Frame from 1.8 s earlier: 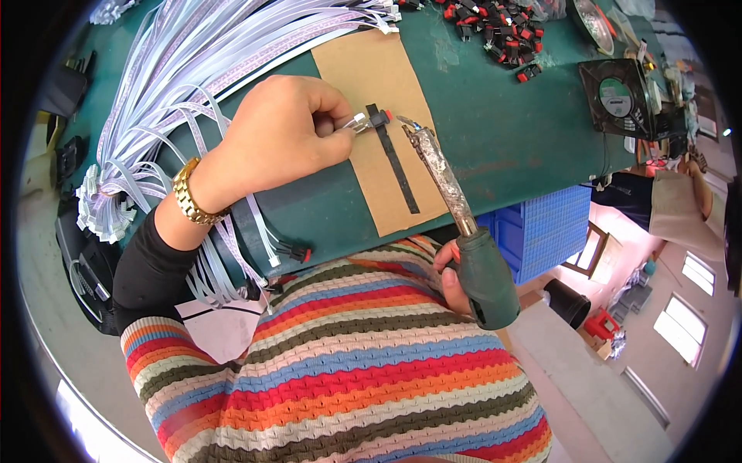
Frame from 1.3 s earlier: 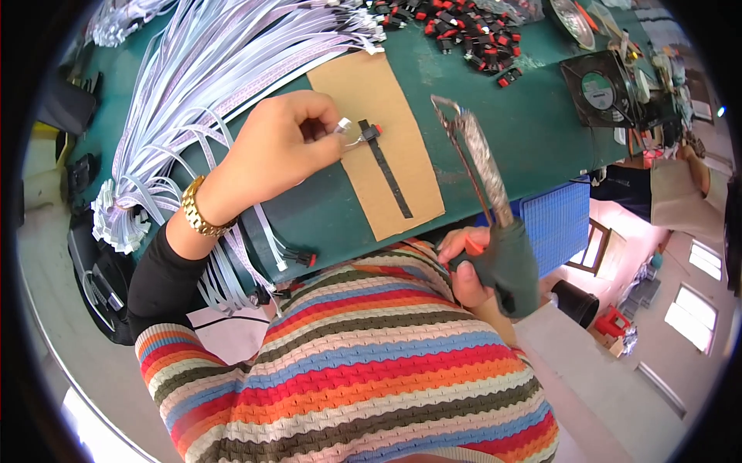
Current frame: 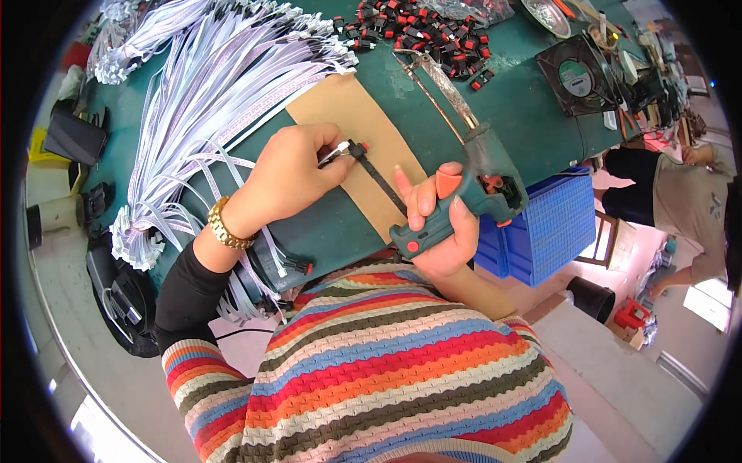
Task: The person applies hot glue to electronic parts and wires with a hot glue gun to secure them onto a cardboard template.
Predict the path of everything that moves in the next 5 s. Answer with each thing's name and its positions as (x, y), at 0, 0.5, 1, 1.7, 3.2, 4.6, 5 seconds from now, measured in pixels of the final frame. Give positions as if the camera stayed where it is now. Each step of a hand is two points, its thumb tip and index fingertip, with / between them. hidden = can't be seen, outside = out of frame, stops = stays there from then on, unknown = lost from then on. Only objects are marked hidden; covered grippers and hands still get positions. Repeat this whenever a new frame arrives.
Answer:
green soldering gun with orange trigger: (482, 174) (486, 172) (486, 172) (483, 172) (459, 170) (446, 259) (441, 259)
small black and red switch: (358, 149) (350, 128) (357, 143) (350, 150) stops
white ribbon cable with connector: (336, 152) (339, 151) (337, 159) (334, 170) (322, 177) (331, 167) (329, 168)
left hand: (344, 159)/(328, 159) (325, 152)/(321, 152) (340, 184)/(343, 169) (338, 183)/(335, 166) (315, 180)/(321, 171) (320, 174)/(320, 167) (320, 173)/(318, 168)
right hand: (460, 201)/(446, 165) (458, 201)/(446, 166) (459, 199)/(447, 166) (456, 202)/(445, 167) (434, 202)/(424, 168) (425, 275)/(420, 269) (414, 286)/(411, 263)

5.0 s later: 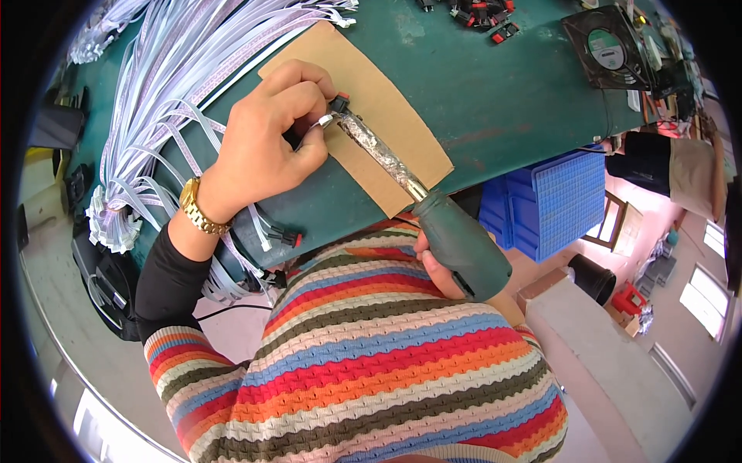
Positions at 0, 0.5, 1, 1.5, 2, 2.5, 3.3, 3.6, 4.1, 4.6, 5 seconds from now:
green soldering gun with orange trigger: (450, 231) (456, 241) (473, 233) (503, 168) (501, 119) (504, 124) (490, 125) (489, 120) (477, 118) (483, 106) (493, 104)
small black and red switch: (340, 103) (338, 103) (338, 104) (337, 95) (347, 107) (398, 167) (389, 171) (391, 164) (380, 163) (377, 156) (387, 157)
white ribbon cable with connector: (321, 123) (321, 123) (321, 123) (321, 111) (300, 101) (358, 149) (355, 163) (353, 166) (344, 169) (339, 158) (346, 150)
left hand: (310, 129)/(307, 123) (309, 129)/(306, 123) (308, 130)/(305, 124) (328, 117)/(320, 98) (322, 108)/(326, 111) (325, 165)/(320, 167) (358, 181)/(346, 180) (354, 175)/(344, 173) (351, 179)/(342, 171) (341, 185)/(333, 168) (350, 174)/(345, 177)
right hand: (418, 261)/(416, 234) (431, 247)/(426, 233) (434, 249)/(431, 222) (454, 210)/(444, 158) (431, 166)/(442, 113) (413, 178)/(445, 115) (402, 184)/(430, 119) (403, 180)/(429, 115) (393, 178)/(417, 113) (392, 170)/(418, 101) (404, 165)/(428, 104)

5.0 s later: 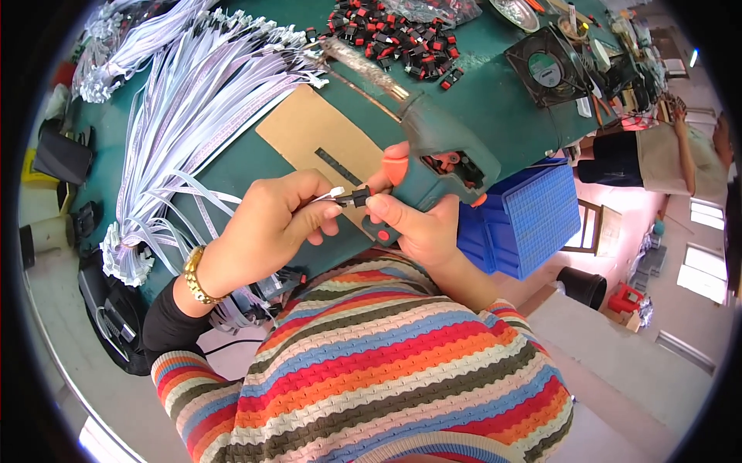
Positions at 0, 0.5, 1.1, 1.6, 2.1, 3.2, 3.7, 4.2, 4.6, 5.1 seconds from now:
green soldering gun with orange trigger: (438, 145) (434, 152) (445, 165) (495, 155) (510, 168) (474, 165) (462, 174) (473, 170) (475, 177) (447, 146)
small black and red switch: (361, 197) (353, 199) (360, 218) hidden hidden hidden hidden hidden hidden hidden
white ribbon cable with connector: (329, 194) (317, 198) (333, 214) hidden hidden hidden hidden hidden hidden hidden
white ribbon cable with connector: hidden hidden hidden hidden hidden hidden hidden (282, 74) (219, 70) (287, 104)
left hand: (334, 213)/(331, 216) (332, 206)/(330, 207) (343, 226)/(333, 208) (269, 234)/(276, 225) (383, 71)/(384, 59) (308, 166)/(318, 147) (310, 164)/(322, 147) (283, 77)/(285, 68) (224, 76)/(227, 66) (270, 117)/(267, 113)
right hand: (374, 202)/(389, 152) (364, 207)/(387, 151) (395, 204)/(397, 159) (464, 174)/(460, 147) (478, 185)/(477, 156) (433, 189)/(434, 159) (424, 205)/(424, 171) (441, 198)/(438, 164) (433, 206)/(439, 169) (399, 184)/(406, 145)

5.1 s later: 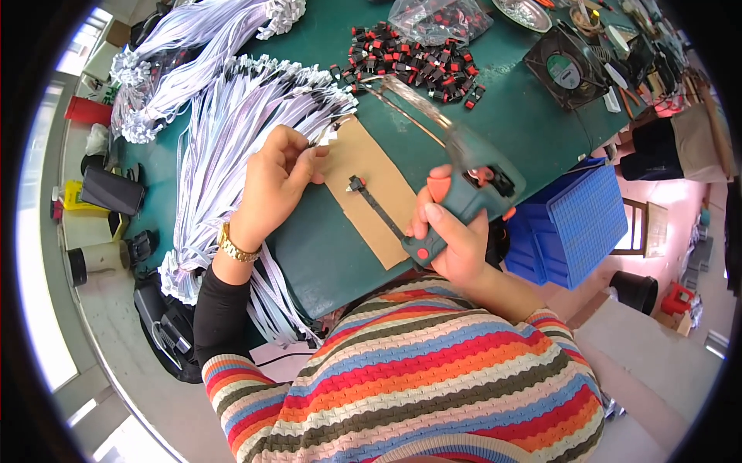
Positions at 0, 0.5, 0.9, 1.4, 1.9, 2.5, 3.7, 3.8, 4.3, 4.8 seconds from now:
green soldering gun with orange trigger: (473, 168) (403, 138) (411, 131) (417, 142) (393, 173) (486, 252) (464, 272) (464, 270) (489, 262) (488, 197)
white ribbon cable with connector: (323, 140) (335, 180) (333, 169) (347, 193) (351, 219) (338, 190) stops
left hand: (310, 153)/(306, 150) (328, 190)/(319, 182) (322, 189)/(313, 182) (335, 215)/(326, 208) (350, 228)/(349, 217) (339, 203)/(331, 196) (337, 204)/(328, 201) stops
right hand: (430, 209)/(435, 171) (359, 186)/(370, 144) (360, 183)/(373, 140) (356, 200)/(371, 149) (361, 224)/(361, 183) (444, 276)/(439, 254) (442, 280)/(436, 268) (445, 280)/(439, 269) (451, 278)/(447, 266) (446, 230)/(445, 196)

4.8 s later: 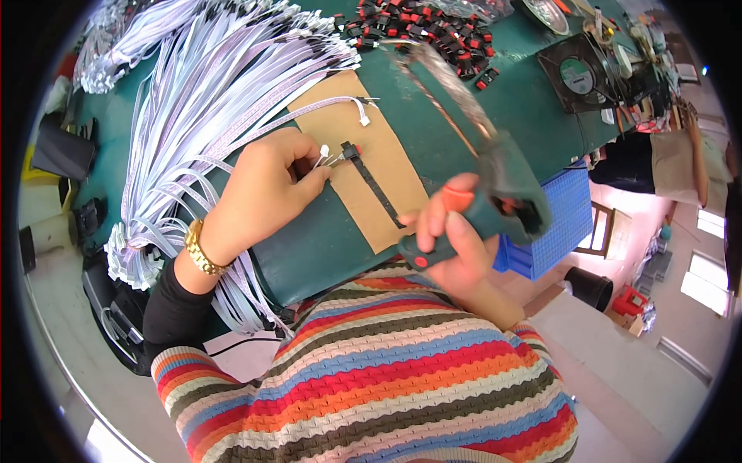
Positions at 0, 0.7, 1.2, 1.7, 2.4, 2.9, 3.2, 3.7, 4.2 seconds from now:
green soldering gun with orange trigger: (501, 188) (477, 158) (482, 161) (483, 163) (487, 168) (485, 166) (487, 168) (486, 166) (487, 174)
small black and red switch: (350, 152) (360, 156) (364, 163) (367, 170) (369, 165) (366, 145) (359, 151) stops
white ribbon cable with connector: (321, 157) (360, 171) (342, 162) (367, 193) (355, 195) (341, 186) (338, 172) (330, 172) (329, 168)
left hand: (325, 174)/(311, 170) (350, 178)/(347, 166) (347, 164)/(341, 159) (354, 192)/(369, 181) (348, 189)/(365, 178) (341, 175)/(354, 171) (333, 175)/(345, 161) (333, 176)/(335, 165) (328, 175)/(324, 169)
right hand: (451, 217)/(453, 178) (446, 188)/(435, 158) (446, 189)/(438, 159) (447, 191)/(438, 159) (449, 192)/(444, 159) (447, 192)/(441, 161) (449, 196)/(443, 164) (448, 195)/(442, 161) (442, 204)/(446, 166)

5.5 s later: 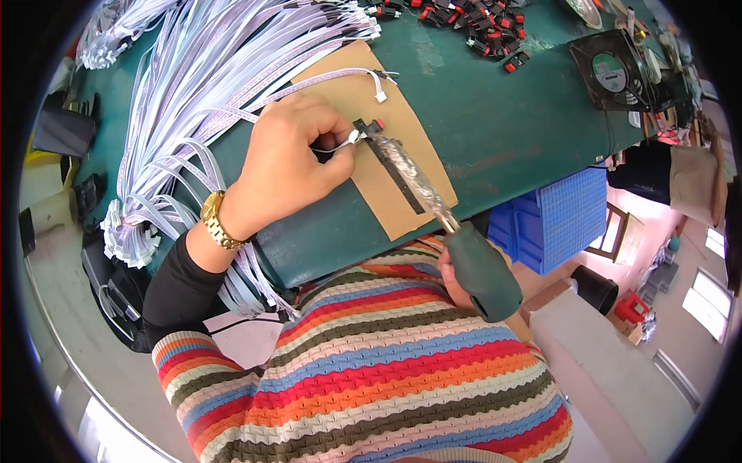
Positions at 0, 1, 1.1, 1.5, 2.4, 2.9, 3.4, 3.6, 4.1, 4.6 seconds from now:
green soldering gun with orange trigger: (475, 257) (513, 193) (503, 178) (497, 132) (507, 151) (506, 164) (494, 165) (500, 169) (484, 151) (503, 151)
small black and red switch: (373, 127) (370, 113) (363, 106) (389, 185) (414, 185) (411, 196) (402, 202) (407, 204) (402, 198) (406, 194)
white ribbon cable with connector: (347, 140) (342, 112) (331, 106) (343, 187) (370, 172) (373, 187) (361, 184) (371, 189) (371, 200) (369, 182)
left hand: (340, 148)/(335, 142) (349, 126)/(343, 118) (346, 126)/(337, 119) (362, 209)/(358, 186) (364, 192)/(369, 177) (375, 202)/(364, 195) (373, 209)/(363, 190) (373, 207)/(368, 195) (374, 200)/(372, 187) (369, 198)/(367, 189)
right hand: (446, 262)/(446, 255) (457, 230)/(457, 187) (453, 214)/(456, 172) (407, 196)/(442, 121) (421, 196)/(456, 138) (420, 209)/(454, 152) (412, 214)/(442, 157) (413, 221)/(444, 162) (407, 215)/(432, 153) (413, 210)/(444, 146)

